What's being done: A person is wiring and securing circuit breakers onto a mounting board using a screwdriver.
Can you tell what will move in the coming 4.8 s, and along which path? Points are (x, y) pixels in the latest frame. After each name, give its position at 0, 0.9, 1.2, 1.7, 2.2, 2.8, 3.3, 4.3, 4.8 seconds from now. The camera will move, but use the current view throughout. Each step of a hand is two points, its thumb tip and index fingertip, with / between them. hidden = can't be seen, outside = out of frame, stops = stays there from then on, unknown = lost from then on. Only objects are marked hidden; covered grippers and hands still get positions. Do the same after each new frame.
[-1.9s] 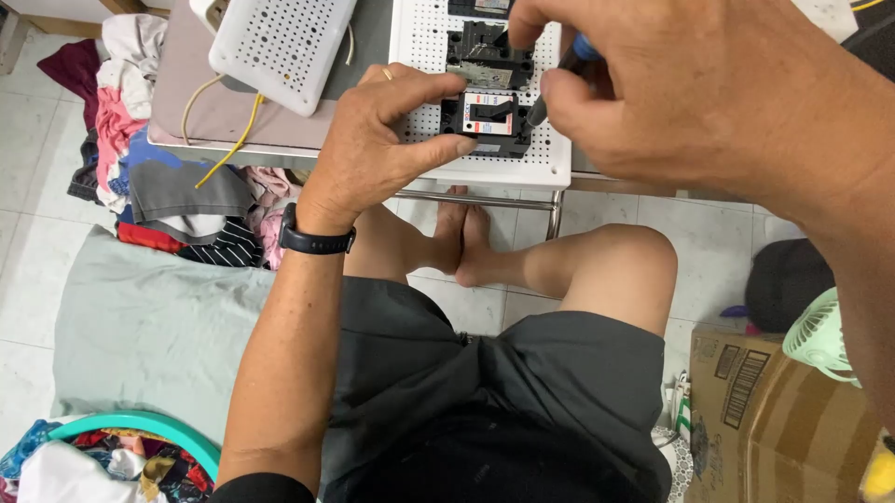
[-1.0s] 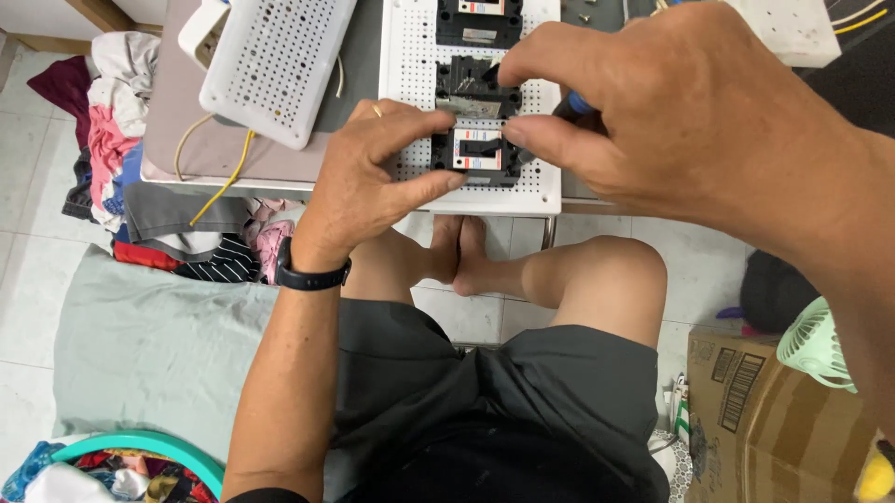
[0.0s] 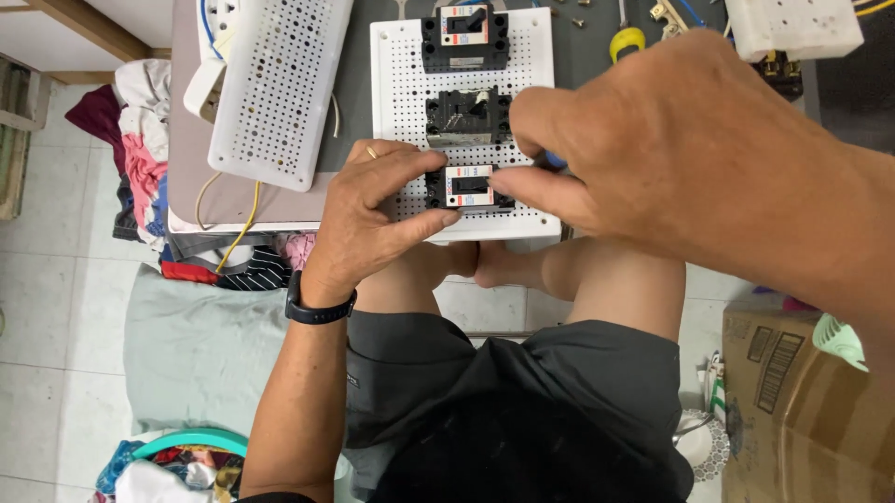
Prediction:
black precision screwdriver with blue cap: (540, 169) (535, 158) (536, 169) (510, 164) (520, 158) (532, 151) (537, 160) stops
right hand: (506, 173)/(590, 156) (548, 160)/(505, 138) (540, 169)/(516, 139) (506, 143)/(541, 156) unknown

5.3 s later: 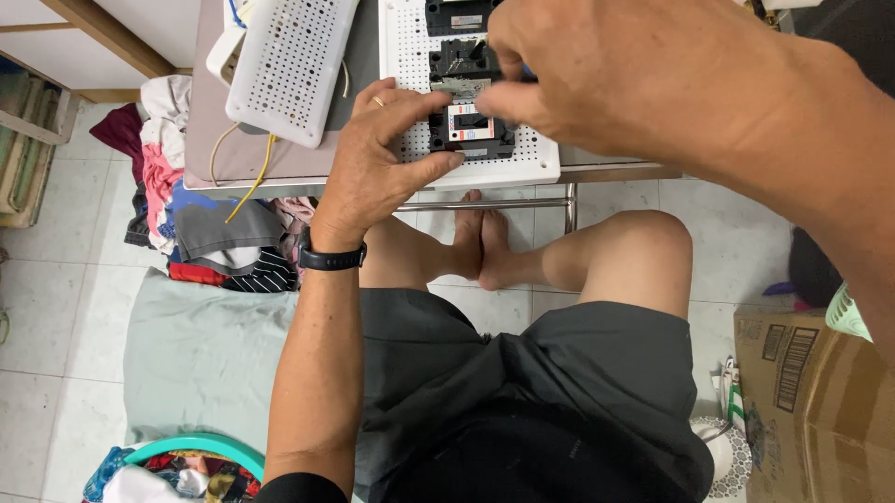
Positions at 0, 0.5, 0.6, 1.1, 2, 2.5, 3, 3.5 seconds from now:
right hand: (489, 82)/(564, 75) (529, 77)/(530, 47) (517, 77)/(549, 60) (512, 58)/(566, 65) (564, 33)/(573, 60) (534, 65)/(523, 53) (523, 63)/(552, 58) (565, 47)/(563, 71)

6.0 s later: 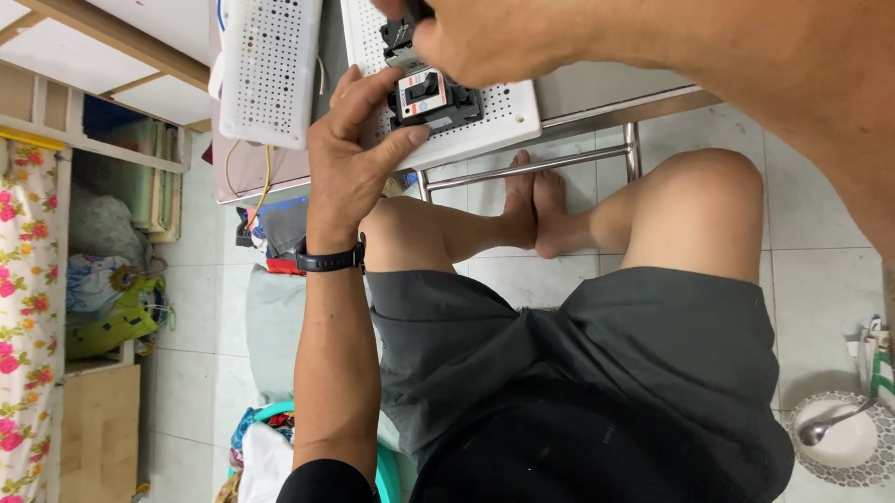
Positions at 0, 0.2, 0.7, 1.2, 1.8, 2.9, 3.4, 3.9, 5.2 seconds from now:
black precision screwdriver with blue cap: (422, 17) (425, 15) (434, 8) outside outside outside outside hidden (363, 53)
small silver screw: hidden hidden hidden outside outside (365, 40) (319, 25) hidden (342, 110)
left hand: (423, 130)/(397, 74) (424, 131)/(398, 77) (415, 131)/(391, 79) (411, 134)/(385, 80) (411, 138)/(383, 80) (410, 136)/(382, 86) (411, 141)/(384, 85) (415, 142)/(383, 89) (415, 143)/(389, 92)
right hand: (461, 30)/(493, 36) (460, 28)/(448, 40) outside unknown

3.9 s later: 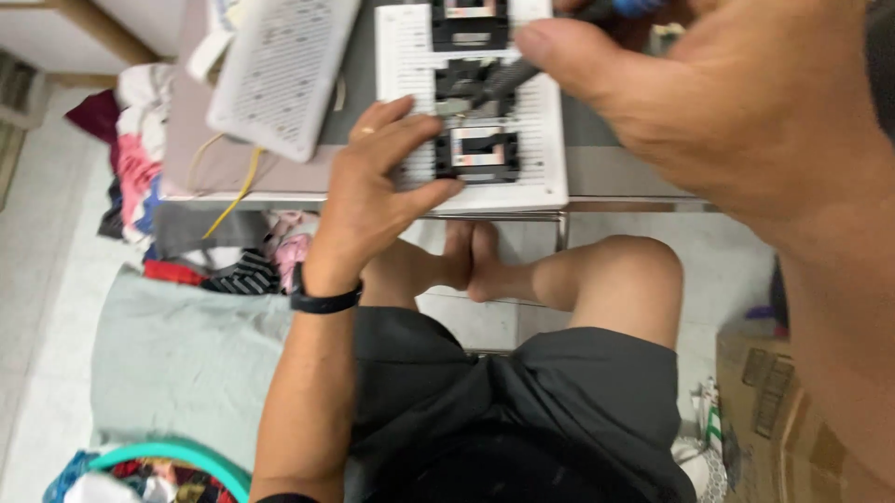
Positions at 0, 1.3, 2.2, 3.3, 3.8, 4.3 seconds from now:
black precision screwdriver with blue cap: hidden (482, 103) (463, 94) (464, 49) (461, 68) (456, 81)

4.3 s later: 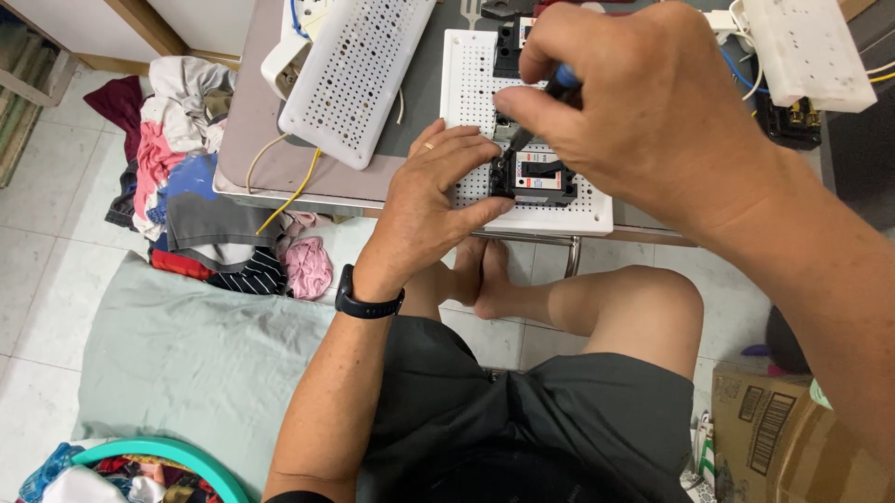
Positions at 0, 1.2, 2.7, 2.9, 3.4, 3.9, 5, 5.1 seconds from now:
black precision screwdriver with blue cap: (543, 106) (526, 106) (542, 103) (537, 101) (518, 111) (531, 112) stops
right hand: (516, 81)/(543, 84) (510, 85)/(515, 66) (537, 87)/(569, 78) (522, 91)/(568, 70) (526, 101)/(510, 87) (504, 89)/(549, 89) (526, 110)/(530, 81) (507, 97)/(552, 97)

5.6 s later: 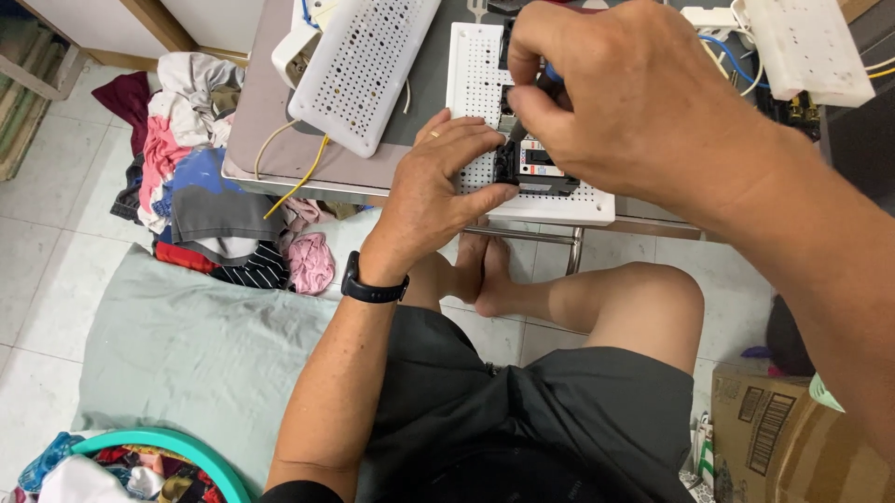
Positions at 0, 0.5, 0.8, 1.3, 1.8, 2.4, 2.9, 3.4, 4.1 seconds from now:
right hand: (531, 82)/(539, 81) (540, 94)/(539, 87) (523, 69)/(541, 89) (538, 105)/(507, 43) (521, 92)/(516, 78) (519, 71)/(517, 55) (542, 85)/(515, 50) (519, 73)/(539, 75) (521, 83)/(526, 75)

